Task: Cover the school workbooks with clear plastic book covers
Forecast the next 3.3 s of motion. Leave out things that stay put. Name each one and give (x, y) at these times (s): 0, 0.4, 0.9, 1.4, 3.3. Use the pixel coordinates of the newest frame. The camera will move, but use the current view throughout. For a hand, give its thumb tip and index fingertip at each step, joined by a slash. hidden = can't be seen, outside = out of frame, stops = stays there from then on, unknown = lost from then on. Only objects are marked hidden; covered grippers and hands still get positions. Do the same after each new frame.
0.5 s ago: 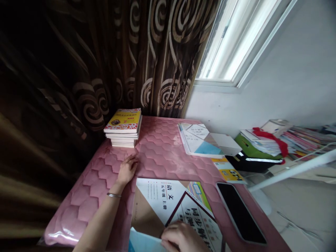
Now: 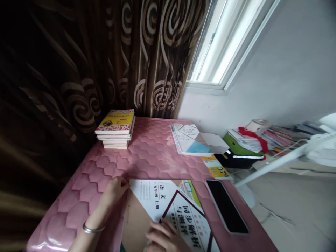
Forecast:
white and tan Chinese workbook: (164, 218) (163, 217) (161, 216) (162, 219) (162, 193)
clear plastic book cover: (156, 169) (157, 169) (155, 168) (156, 168) (153, 154)
left hand: (127, 184)/(128, 187) (127, 197)/(129, 195) (125, 197)/(128, 195) (126, 196)/(128, 195) (139, 156)/(137, 157)
right hand: (154, 249)/(151, 245) (197, 213)/(196, 205) (194, 213)/(193, 204) outside/(158, 235) (142, 177)/(142, 169)

